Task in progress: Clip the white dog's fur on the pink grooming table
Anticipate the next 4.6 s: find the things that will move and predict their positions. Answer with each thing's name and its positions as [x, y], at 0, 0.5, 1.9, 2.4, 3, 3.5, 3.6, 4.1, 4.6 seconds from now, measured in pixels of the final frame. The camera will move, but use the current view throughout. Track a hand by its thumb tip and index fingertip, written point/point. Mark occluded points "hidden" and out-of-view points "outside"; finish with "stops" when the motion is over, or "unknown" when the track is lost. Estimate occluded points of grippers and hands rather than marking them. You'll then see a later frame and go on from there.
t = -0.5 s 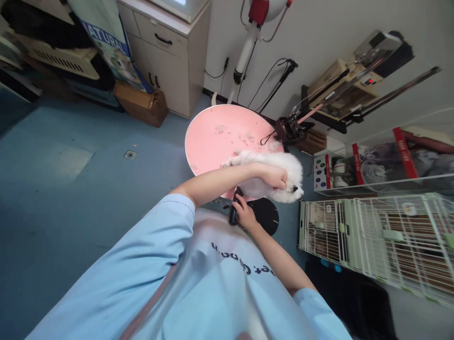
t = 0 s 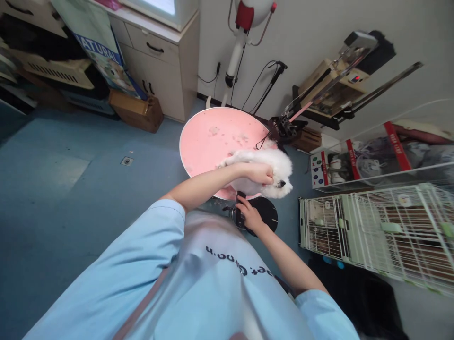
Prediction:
black electric hair clipper: [240, 210] [241, 209] [246, 210] [242, 212] [241, 206] [234, 202] [239, 209] [274, 202] [276, 195]
left hand: [268, 182]/[262, 183] [266, 180]/[263, 184] [261, 177]/[259, 185] [261, 175]/[259, 184] [264, 176]/[262, 184] [263, 177]/[261, 184] [262, 177]/[260, 184] [256, 177]/[251, 187] [254, 178]/[249, 187]
right hand: [240, 214]/[235, 207] [237, 209]/[238, 201] [244, 213]/[239, 209] [239, 218]/[235, 210] [235, 215]/[235, 205] [230, 212]/[229, 201] [233, 213]/[233, 203] [262, 203]/[266, 197] [269, 195]/[269, 189]

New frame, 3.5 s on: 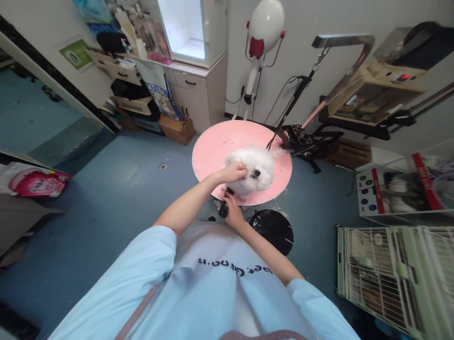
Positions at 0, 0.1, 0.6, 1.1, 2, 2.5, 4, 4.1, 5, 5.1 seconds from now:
black electric hair clipper: [226, 202] [229, 208] [260, 203] [266, 198] [253, 212] [275, 208] [235, 198] [238, 200] [234, 203] [236, 200]
fluffy white dog: [250, 171] [249, 172] [250, 172] [248, 174] [232, 182] [225, 186] hidden [213, 178] stops
left hand: [245, 174]/[239, 180] [244, 174]/[239, 180] [238, 174]/[233, 183] [236, 175]/[232, 184] unknown
right hand: [221, 211]/[222, 200] [222, 211]/[223, 201] [247, 202]/[252, 197] [257, 197]/[258, 191] [248, 213]/[252, 208] [271, 204]/[272, 203] [234, 200]/[235, 198] [237, 198]/[238, 198] [232, 199]/[233, 201] [233, 198]/[234, 201]

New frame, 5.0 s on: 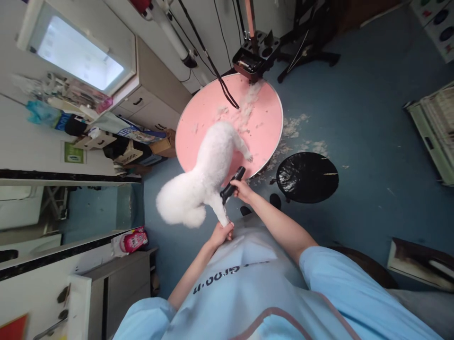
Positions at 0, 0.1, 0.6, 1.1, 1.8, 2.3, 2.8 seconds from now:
black electric hair clipper: [233, 185] [233, 181] [234, 179] [231, 192] [232, 182] [245, 192] [217, 203]
right hand: [228, 183]/[231, 184] [228, 181]/[232, 183] [228, 180]/[233, 182] [224, 190]/[228, 188] [227, 187]/[228, 181] [238, 197]/[240, 191] [215, 205]/[210, 202]

